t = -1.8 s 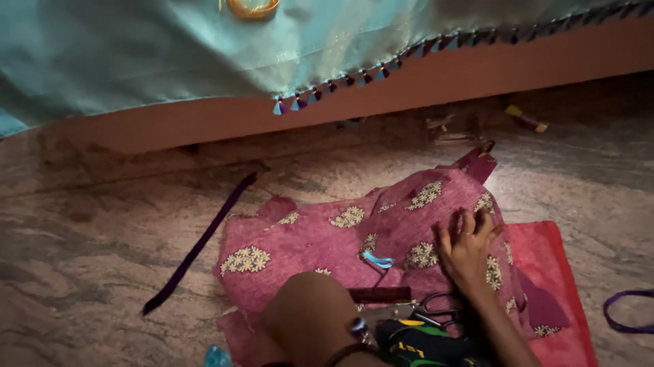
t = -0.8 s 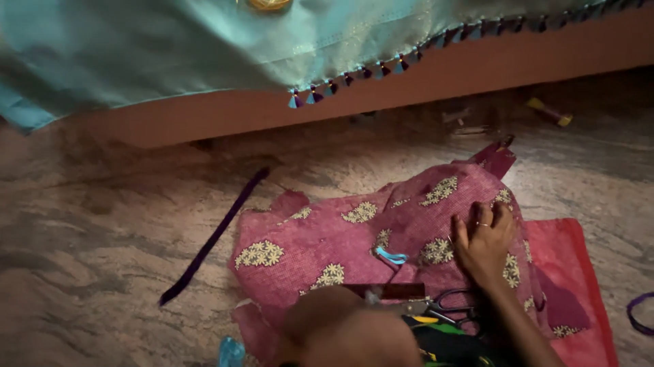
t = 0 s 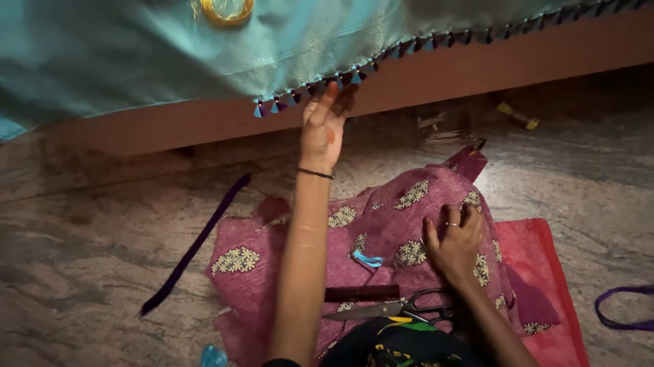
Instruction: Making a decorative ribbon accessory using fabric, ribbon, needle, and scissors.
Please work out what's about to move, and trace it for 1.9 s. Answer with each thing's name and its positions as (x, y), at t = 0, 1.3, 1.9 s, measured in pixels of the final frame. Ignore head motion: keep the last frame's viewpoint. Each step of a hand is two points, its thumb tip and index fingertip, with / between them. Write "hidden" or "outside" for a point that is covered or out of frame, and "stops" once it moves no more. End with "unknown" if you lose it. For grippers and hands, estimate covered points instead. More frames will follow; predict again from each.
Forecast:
turquoise fabric with tassels: (286, 51) (313, 37) (334, 20)
left hand: (333, 96)/(339, 87) (228, 114)/(237, 110) (200, 106)/(204, 99)
right hand: (427, 220)/(449, 205) (497, 22)/(488, 24) outside

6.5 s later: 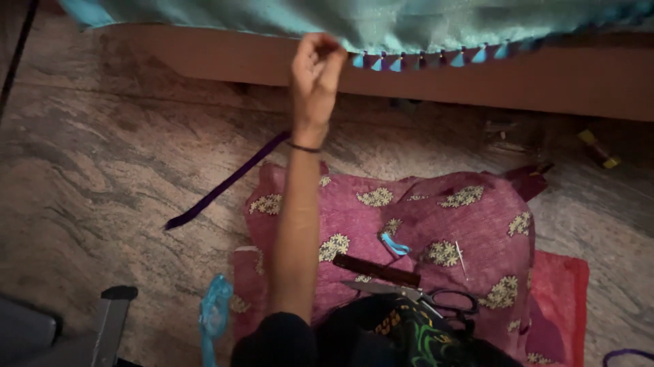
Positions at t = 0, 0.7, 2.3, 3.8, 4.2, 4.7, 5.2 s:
black-handled scissors: (419, 296) (421, 291) hidden hidden hidden hidden (466, 246)
turquoise fabric with tassels: (368, 22) (387, 55) (258, 30) (355, 31) (357, 30) (362, 32) (376, 18)
left hand: (347, 54)/(343, 49) (364, 49)/(360, 42) (411, 61)/(413, 57) (407, 63)/(410, 64) (406, 61)/(410, 63) (406, 66)/(410, 67) (391, 57)/(394, 67)
right hand: (619, 150)/(605, 141) (454, 296)/(450, 284) unknown

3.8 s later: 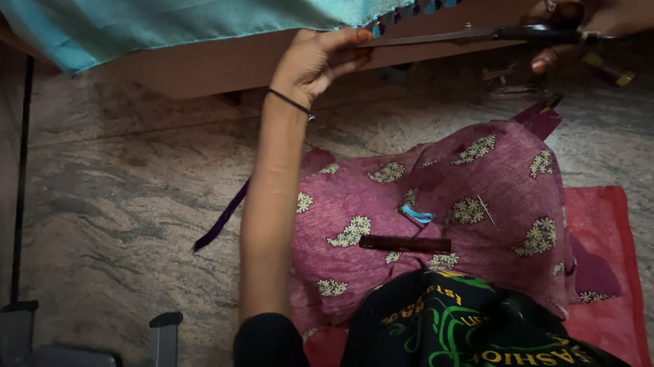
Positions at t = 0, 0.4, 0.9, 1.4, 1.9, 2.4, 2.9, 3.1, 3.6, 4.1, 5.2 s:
black-handled scissors: hidden hidden hidden (455, 206) (430, 243) stops
turquoise fabric with tassels: (296, 12) (298, 11) (304, 12) outside outside outside outside outside outside outside outside
left hand: (357, 33)/(361, 33) (355, 31)/(361, 33) (357, 36)/(363, 36) (342, 31)/(349, 41) (349, 36)/(353, 33) (356, 39)/(358, 33) (362, 28)/(355, 31) outside (373, 25)/(367, 12) (354, 41)/(357, 14) (356, 5)/(357, 5)

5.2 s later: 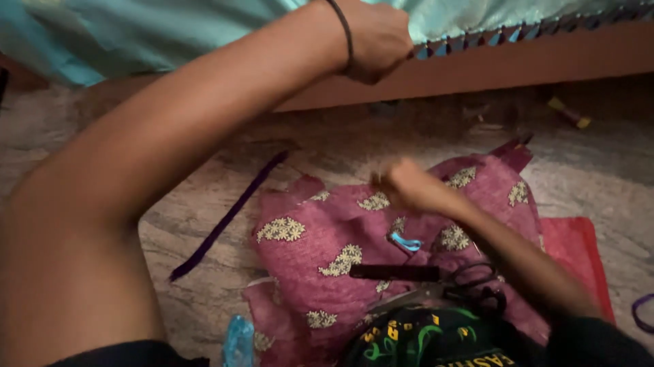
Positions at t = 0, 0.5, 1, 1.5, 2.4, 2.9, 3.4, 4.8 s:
black-handled scissors: (434, 292) (443, 302) (445, 296) (482, 130) (484, 103) (494, 101) (479, 105) (487, 105)
turquoise fabric with tassels: (424, 20) (423, 22) outside (410, 8) (162, 30) (162, 31) (165, 32) (157, 36)
left hand: (366, 66)/(366, 66) (383, 50)/(392, 46) outside (375, 9)/(382, 12) (376, 15)/(386, 21) (369, 15)/(380, 18) (377, 19)/(386, 21) (377, 26)/(386, 27)
right hand: (379, 187)/(378, 186) (465, 291)/(462, 288) (490, 301)/(467, 280) (468, 190)/(487, 178) (462, 160)/(499, 155) (467, 172)/(498, 155) (460, 166)/(491, 161) (473, 172)/(506, 160)

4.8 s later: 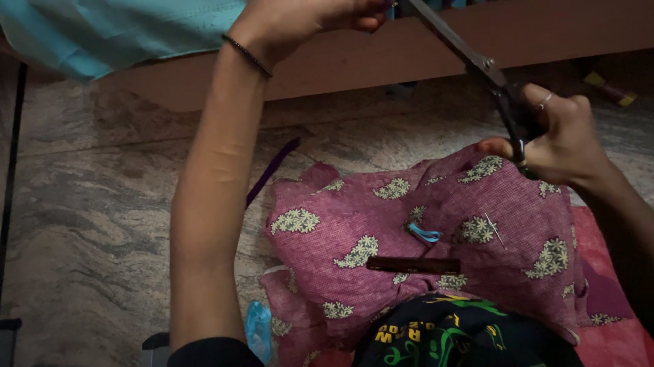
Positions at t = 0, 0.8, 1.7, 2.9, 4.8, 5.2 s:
black-handled scissors: (490, 73) (482, 77) (481, 82) (487, 119) (512, 113) (512, 106)
turquoise fabric with tassels: (148, 24) (153, 23) (163, 15) outside (342, 25) (344, 23)
left hand: outside (366, 0)/(374, 5) (371, 9)/(369, 16) (368, 111)/(352, 77) (369, 48)/(351, 38) (371, 53)/(367, 52)
right hand: (485, 149)/(522, 135) (479, 142)/(511, 133) (479, 144)/(506, 135) (489, 170)/(503, 166) (552, 148)/(536, 126) unknown

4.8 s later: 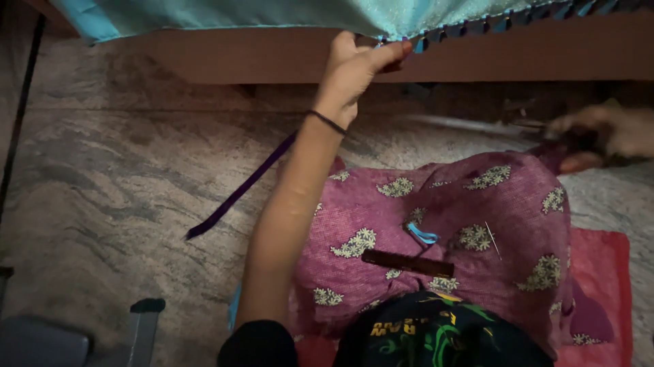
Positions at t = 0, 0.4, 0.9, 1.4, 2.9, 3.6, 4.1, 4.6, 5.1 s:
black-handled scissors: (526, 131) (528, 124) (530, 114) (532, 104) (441, 293) stops
turquoise fabric with tassels: (378, 15) (380, 13) (380, 14) (379, 14) (369, 17) (392, 15) (384, 12) (361, 18) outside
left hand: (403, 41)/(385, 30) (404, 47)/(399, 46) (400, 52)/(405, 54) (399, 51)/(399, 56) (360, 76)/(379, 61) (353, 71)/(402, 52) (388, 84)/(397, 61) (369, 60)/(369, 58) (420, 126)/(426, 108)

